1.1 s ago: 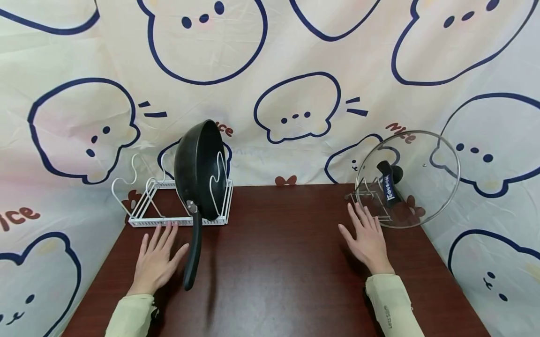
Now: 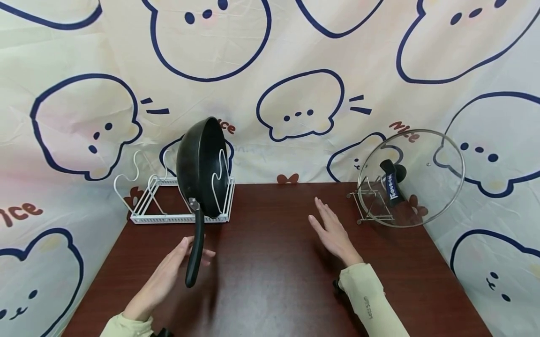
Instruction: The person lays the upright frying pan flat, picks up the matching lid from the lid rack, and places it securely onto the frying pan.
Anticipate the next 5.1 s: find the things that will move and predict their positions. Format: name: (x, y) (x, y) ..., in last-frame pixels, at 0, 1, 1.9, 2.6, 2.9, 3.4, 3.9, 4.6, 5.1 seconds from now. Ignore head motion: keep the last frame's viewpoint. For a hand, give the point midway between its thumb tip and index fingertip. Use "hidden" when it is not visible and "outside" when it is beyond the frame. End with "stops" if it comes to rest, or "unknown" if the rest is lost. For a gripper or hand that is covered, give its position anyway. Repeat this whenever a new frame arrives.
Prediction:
left hand: (191, 239) (203, 244) (201, 245) (201, 244) (202, 246) (202, 247) (202, 252) stops
right hand: (307, 207) (259, 207) (212, 215) (190, 212) (185, 208) (177, 215) (183, 219) stops

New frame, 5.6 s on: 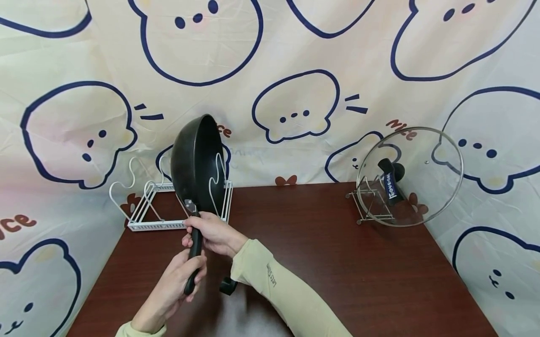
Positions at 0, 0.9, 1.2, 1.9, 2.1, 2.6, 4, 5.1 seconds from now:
black frying pan: (197, 174) (193, 165) (193, 163) (189, 153) (189, 152) (187, 144) (184, 133) (193, 134)
left hand: (200, 259) (197, 259) (195, 258) (193, 256) (193, 256) (192, 254) (190, 250) (196, 249)
right hand: (180, 223) (175, 220) (174, 219) (170, 216) (170, 215) (169, 210) (164, 205) (171, 203)

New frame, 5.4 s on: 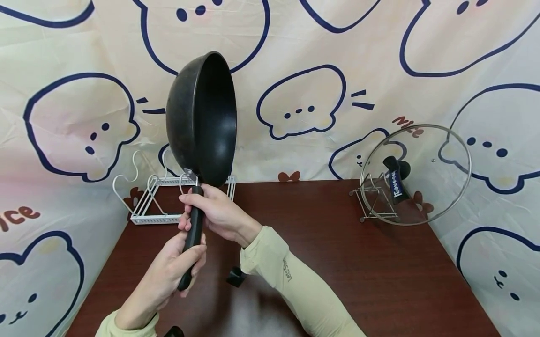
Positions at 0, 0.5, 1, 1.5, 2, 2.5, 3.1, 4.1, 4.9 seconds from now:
black frying pan: (201, 129) (210, 134) (214, 138) (218, 141) (222, 144) (226, 148) (231, 153) (236, 158) (243, 162)
left hand: (200, 247) (204, 251) (208, 252) (211, 254) (213, 255) (215, 256) (216, 257) (218, 258) (223, 260)
right hand: (177, 199) (184, 203) (188, 204) (190, 205) (193, 207) (197, 206) (201, 207) (206, 208) (210, 211)

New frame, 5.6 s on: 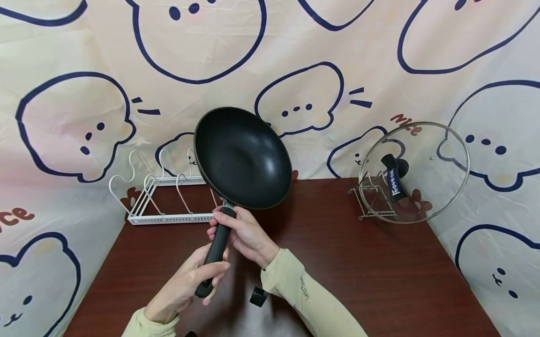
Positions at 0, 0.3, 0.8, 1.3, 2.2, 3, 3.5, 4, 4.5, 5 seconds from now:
black frying pan: (241, 166) (242, 168) (245, 169) (248, 170) (254, 175) (257, 180) (261, 182) (264, 184) (267, 187) (268, 187)
left hand: (224, 263) (224, 264) (227, 264) (230, 263) (236, 265) (239, 266) stops
right hand: (209, 213) (210, 213) (214, 213) (216, 214) (222, 218) (226, 221) (229, 222) (231, 222) stops

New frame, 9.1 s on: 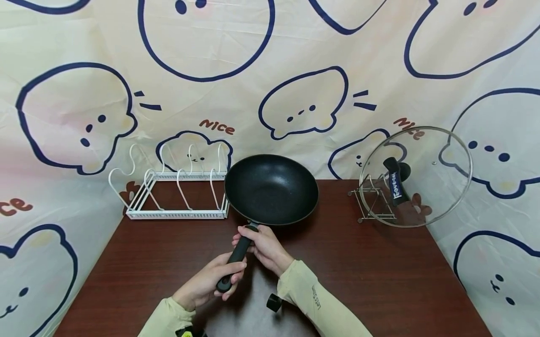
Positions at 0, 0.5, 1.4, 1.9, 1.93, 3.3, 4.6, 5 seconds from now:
left hand: (240, 266) (238, 268) (236, 269) stops

